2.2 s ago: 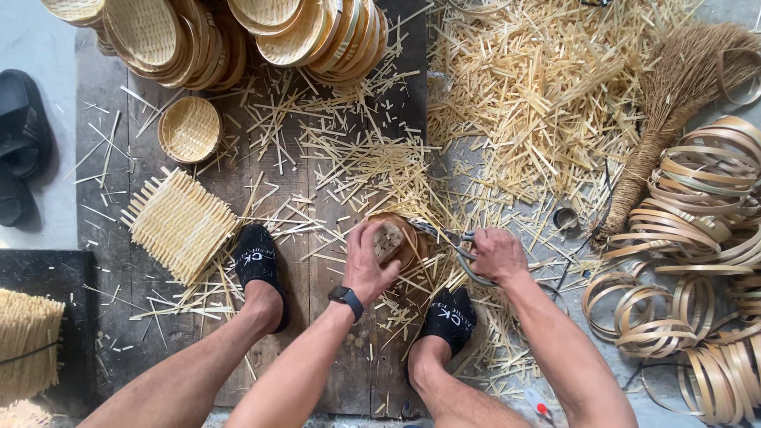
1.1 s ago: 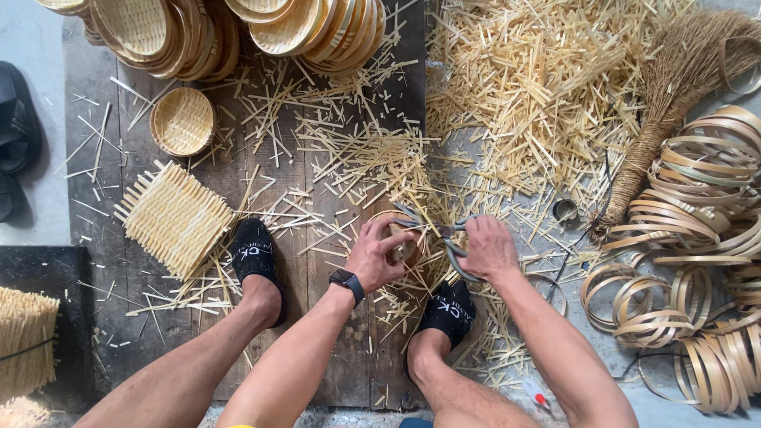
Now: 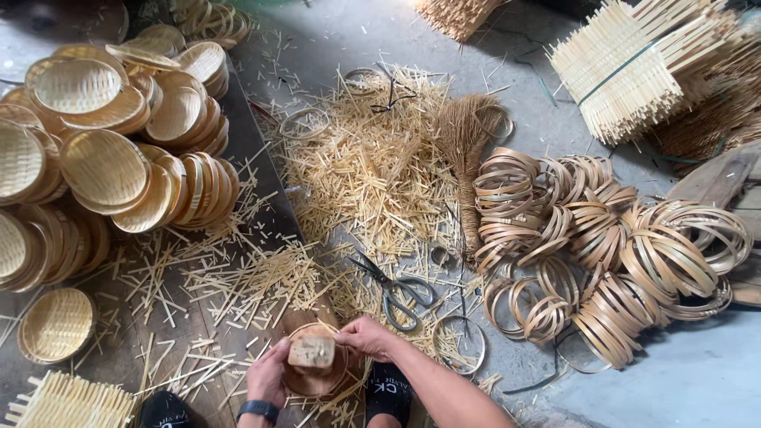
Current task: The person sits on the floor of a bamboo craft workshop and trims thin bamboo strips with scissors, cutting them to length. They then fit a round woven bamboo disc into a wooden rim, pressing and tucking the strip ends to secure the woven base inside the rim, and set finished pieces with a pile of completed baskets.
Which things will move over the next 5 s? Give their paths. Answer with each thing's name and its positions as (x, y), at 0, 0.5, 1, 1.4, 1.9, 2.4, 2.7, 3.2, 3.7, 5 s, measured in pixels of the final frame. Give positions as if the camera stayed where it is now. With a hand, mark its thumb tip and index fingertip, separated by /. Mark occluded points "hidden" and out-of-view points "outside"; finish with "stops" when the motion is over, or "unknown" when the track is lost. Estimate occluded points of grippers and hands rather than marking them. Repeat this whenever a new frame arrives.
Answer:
round wooden mold with block handle: (314, 359) (305, 357) (299, 345) (306, 337) (302, 334) (317, 321) (296, 317) (276, 320) (269, 315) (258, 321)
small round woven bamboo basket: (315, 366) (304, 369) (295, 353) (299, 334) (280, 334) (138, 209) outside outside hidden hidden
square woven bamboo mat: (74, 405) (74, 405) (74, 405) (74, 405) (74, 405) (74, 405) (74, 405) (74, 405) outside (53, 318)
left hand: (285, 337)/(292, 334) (286, 362)/(286, 362) (291, 364)/(295, 360) (285, 334)/(280, 332) (265, 316)/(272, 320) (133, 255)/(148, 247) (266, 303)/(271, 314) (122, 351)/(104, 324) (39, 384)/(39, 378) (145, 356)/(135, 331)
right hand: (330, 340)/(330, 344) (325, 345)/(336, 352) (314, 356)/(316, 359) (292, 358)/(312, 337) (294, 350)/(304, 328) (326, 311)/(316, 316) (313, 311)/(302, 307) (293, 321)/(291, 311) (294, 315)/(292, 316) (300, 290)/(291, 297)

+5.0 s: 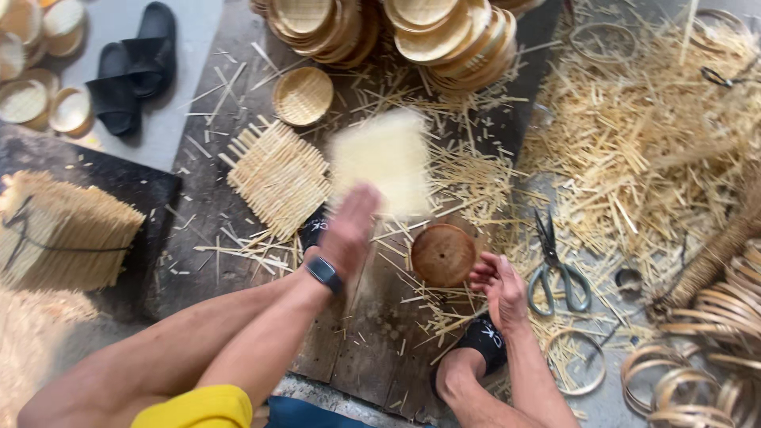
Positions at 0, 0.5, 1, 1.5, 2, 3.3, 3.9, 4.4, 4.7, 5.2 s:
square woven bamboo mat: (380, 164) (451, 258) (455, 263) (462, 261) stops
thin bamboo rim ring: (574, 361) (574, 361) (580, 371) (606, 374) (548, 350) (475, 281) (456, 258) stops
left hand: (364, 220)/(373, 196) (426, 251)/(421, 238) (426, 257)/(415, 243) (463, 250)/(462, 227) (560, 323)/(565, 341) (479, 232)/(463, 250) (436, 234)/(432, 228) (433, 241)/(427, 235) (435, 239)/(430, 234) (439, 230)/(431, 226)
right hand: (503, 262)/(484, 257) (477, 267)/(480, 263) (572, 332)/(587, 333) (584, 371)/(587, 374) (608, 379)/(625, 355) (525, 245)/(528, 284) (494, 260)/(499, 257) (491, 262)/(496, 259) (489, 262)/(495, 258) (485, 258)/(492, 253)

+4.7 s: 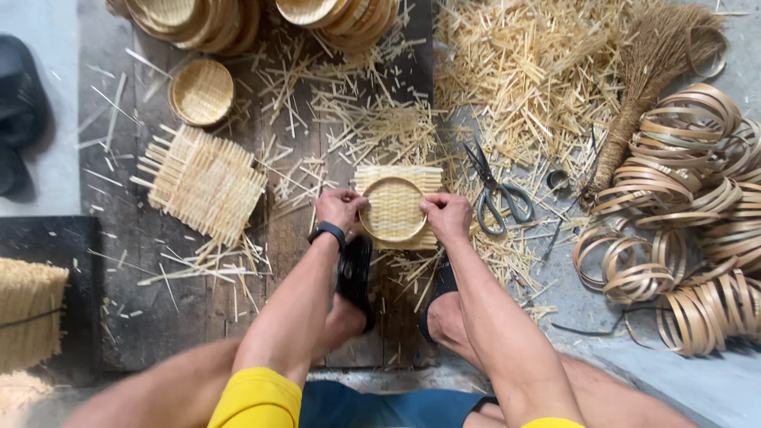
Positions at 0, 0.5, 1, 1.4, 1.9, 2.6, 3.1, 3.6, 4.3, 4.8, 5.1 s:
large metal scissors: (493, 189) (493, 189) (493, 189) (493, 189) (493, 189) (493, 189) (507, 186) (467, 190) (471, 182) (475, 181) (468, 187)
round wooden mold with block handle: hidden hidden hidden hidden hidden (416, 201) (428, 173) (419, 176) (419, 182) (411, 181) (417, 184)
square woven bamboo mat: (397, 207) (397, 207) (405, 197) (403, 193) (400, 187) (421, 205) (430, 176) (422, 177) (422, 183) stops
thin bamboo rim ring: (394, 209) (394, 205) (397, 204) (399, 195) (399, 189) hidden hidden hidden hidden hidden hidden
left hand: (367, 196)/(362, 193) (369, 187)/(362, 185) (398, 174)/(400, 164) (402, 159)/(402, 158) (411, 147)/(407, 153) (415, 242)/(431, 234) (426, 197)/(442, 162) (435, 198)/(418, 155) (424, 204)/(423, 165) (426, 194)/(397, 161) (422, 202)/(414, 163)
right hand: (422, 202)/(426, 196) (418, 199)/(422, 193) (398, 217)/(399, 236) (387, 214)/(387, 225) (416, 166)/(421, 176) (528, 215)/(537, 208) (500, 210)/(505, 202) (477, 208)/(494, 193) (483, 190)/(495, 181) (482, 196)/(500, 184) (484, 195)/(494, 192)

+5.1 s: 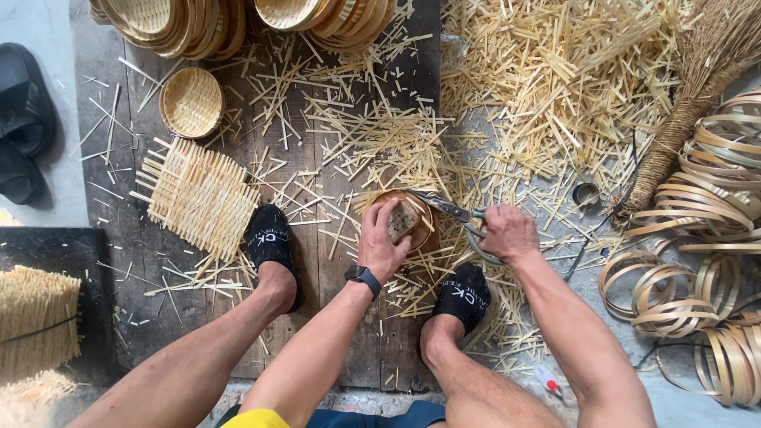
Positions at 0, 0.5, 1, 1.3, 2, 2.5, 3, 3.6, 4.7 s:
large metal scissors: (464, 218) (463, 216) (457, 215) (461, 216) (458, 214) (486, 199) (515, 197) stops
round wooden mold with block handle: (401, 220) (402, 222) (402, 223) (401, 221) (396, 221) (398, 223) (408, 244) (411, 253) (419, 245)
square woven bamboo mat: (401, 221) (402, 220) (402, 219) (399, 217) (396, 221) (398, 222) (405, 246) (409, 258) (415, 232)
thin bamboo rim ring: hidden hidden hidden hidden hidden hidden (407, 235) (409, 253) (417, 229)
left hand: (406, 240)/(395, 199) (389, 239)/(414, 210) (412, 245)/(413, 206) (407, 249)/(417, 213) (393, 242)/(413, 210) (398, 242)/(416, 214) (403, 210)/(400, 202) (402, 221)/(399, 219) (410, 223)/(410, 220)
right hand: (483, 226)/(494, 222) (477, 229)/(494, 219) (471, 229)/(488, 214) (481, 225)/(494, 215) (478, 223)/(488, 216) (486, 216)/(507, 220) (433, 234)/(435, 226) (434, 237)/(434, 238) (410, 250)/(413, 243)

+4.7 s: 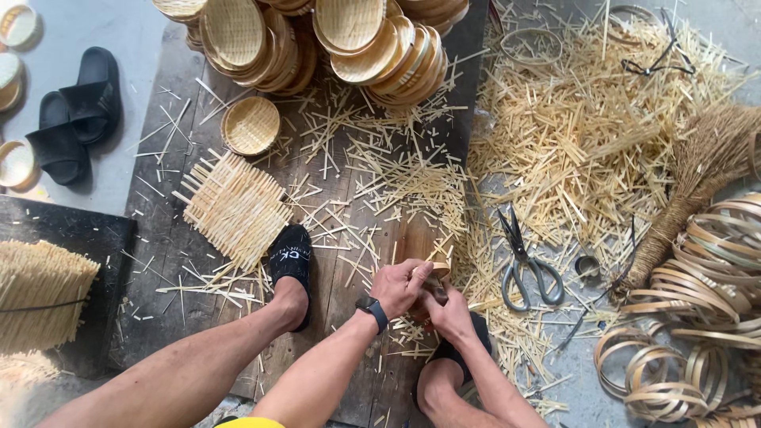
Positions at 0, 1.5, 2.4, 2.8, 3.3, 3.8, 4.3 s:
round wooden mold with block handle: (432, 289) (406, 263) (407, 260) (404, 264) hidden hidden hidden
square woven bamboo mat: (235, 208) (235, 208) (234, 198) (291, 171) (411, 265) stops
left hand: (429, 266)/(426, 264) (275, 207)/(268, 183) (256, 241)/(245, 214) (283, 226)/(289, 203) (386, 275)/(377, 249) (413, 267)/(438, 253) (417, 262)/(445, 253)
right hand: (421, 292)/(424, 287) (429, 274)/(424, 272) (439, 280)/(432, 283) (456, 271)/(442, 270) (434, 281)/(439, 279) (431, 300)/(445, 291) (427, 303)/(443, 289)

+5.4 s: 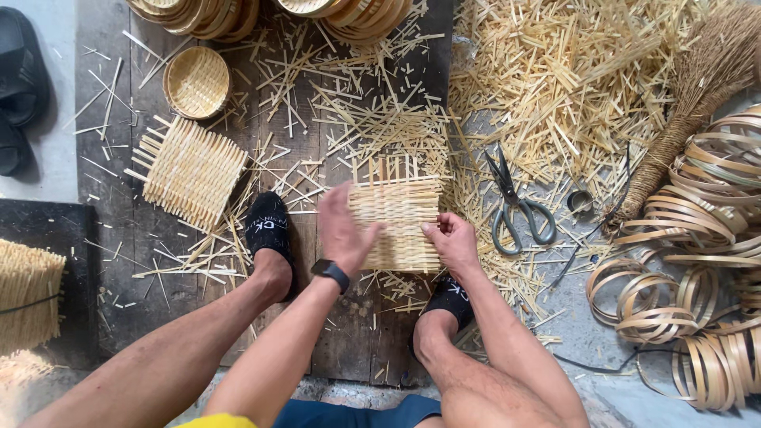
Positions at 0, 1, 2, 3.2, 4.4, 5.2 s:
thin bamboo rim ring: hidden hidden (635, 313) (410, 398) (388, 265) (393, 225)
left hand: (377, 224)/(346, 183) (353, 228)/(341, 211) (311, 217)/(274, 195) (377, 253)/(388, 295) (371, 203)/(354, 222) (360, 210)/(359, 206)
right hand: (424, 225)/(430, 216) (417, 236)/(422, 236) (602, 313)/(606, 311) (388, 336)/(389, 324) (417, 211)/(431, 243) (425, 224)/(431, 217)

